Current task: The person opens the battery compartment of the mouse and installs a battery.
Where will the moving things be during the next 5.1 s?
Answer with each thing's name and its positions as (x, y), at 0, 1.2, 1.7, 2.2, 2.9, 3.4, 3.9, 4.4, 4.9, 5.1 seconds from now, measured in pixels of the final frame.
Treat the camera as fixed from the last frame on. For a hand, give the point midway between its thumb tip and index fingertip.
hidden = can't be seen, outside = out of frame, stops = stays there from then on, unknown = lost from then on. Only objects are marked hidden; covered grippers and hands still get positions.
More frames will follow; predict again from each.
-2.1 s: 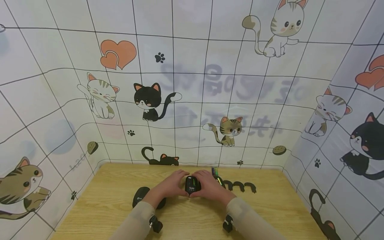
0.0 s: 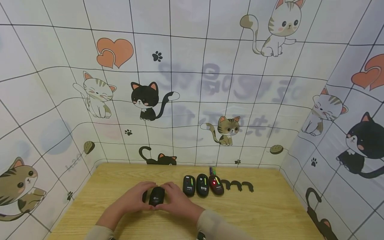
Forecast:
black wireless mouse: (157, 196) (158, 195) (164, 193) (172, 193) (184, 191) (189, 191) (192, 190) stops
left hand: (158, 197) (160, 198) (165, 194) (173, 194) (185, 192) (191, 191) (194, 190) stops
right hand: (159, 197) (160, 198) (165, 193) (174, 193) (186, 192) (192, 192) (196, 191) (196, 189) stops

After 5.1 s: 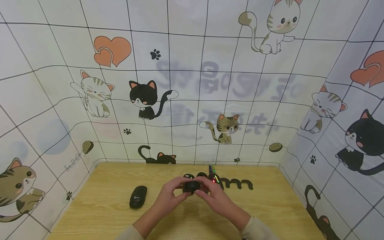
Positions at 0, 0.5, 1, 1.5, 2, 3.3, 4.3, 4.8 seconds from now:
black wireless mouse: (191, 187) (192, 190) (192, 195) (192, 197) (192, 199) stops
curved black battery cover: (191, 188) (192, 187) (192, 186) (192, 186) (192, 187) (194, 188) (200, 179) (206, 174)
right hand: (195, 186) (196, 187) (196, 187) (194, 188) (195, 191) (197, 191) (203, 180) (209, 176)

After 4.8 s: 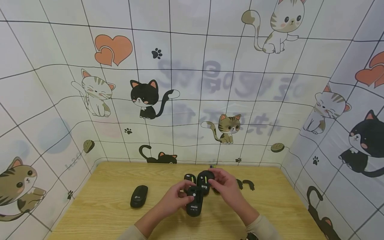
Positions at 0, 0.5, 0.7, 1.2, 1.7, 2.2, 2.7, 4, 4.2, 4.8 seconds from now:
curved black battery cover: (207, 175) (219, 174) (226, 174) (239, 174) (251, 175) (258, 177) (259, 180) (259, 183) (259, 183) hidden
right hand: (211, 176) (223, 175) (229, 175) (242, 175) (254, 176) (261, 177) (263, 180) (263, 183) (263, 182) (250, 175)

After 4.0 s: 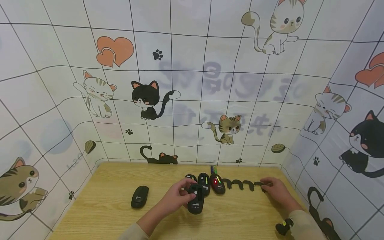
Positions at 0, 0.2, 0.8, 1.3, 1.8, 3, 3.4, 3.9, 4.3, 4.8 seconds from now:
right hand: (264, 183) (264, 183) (251, 175) (232, 168) (218, 167) (217, 169) (218, 169) (219, 169) (221, 161) (212, 165)

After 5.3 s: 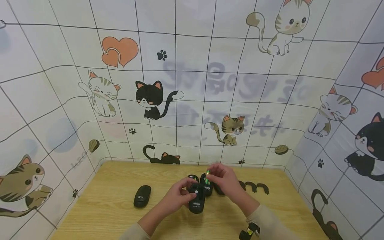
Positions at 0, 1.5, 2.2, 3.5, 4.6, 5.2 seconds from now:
black wireless mouse: (196, 199) (197, 197) (198, 194) (200, 194) (196, 192) (195, 189)
green and gold battery: (207, 177) (200, 191) (201, 190) (203, 190) (199, 187) (198, 184)
right hand: (209, 174) (201, 187) (202, 186) (203, 184) (199, 192) (198, 188)

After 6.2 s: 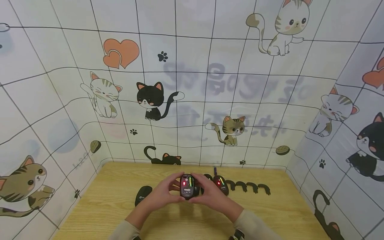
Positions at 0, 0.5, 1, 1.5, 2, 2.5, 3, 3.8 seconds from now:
black wireless mouse: (187, 187) (180, 185) stops
green and gold battery: (190, 182) (184, 180) (181, 178) (181, 179) (181, 180) stops
left hand: (187, 185) (182, 184) (180, 182) (179, 182) (179, 184) (179, 186) (179, 186) (174, 184)
right hand: (191, 186) (184, 185) (182, 183) (182, 184) (181, 186) (181, 188) (182, 188) (180, 184)

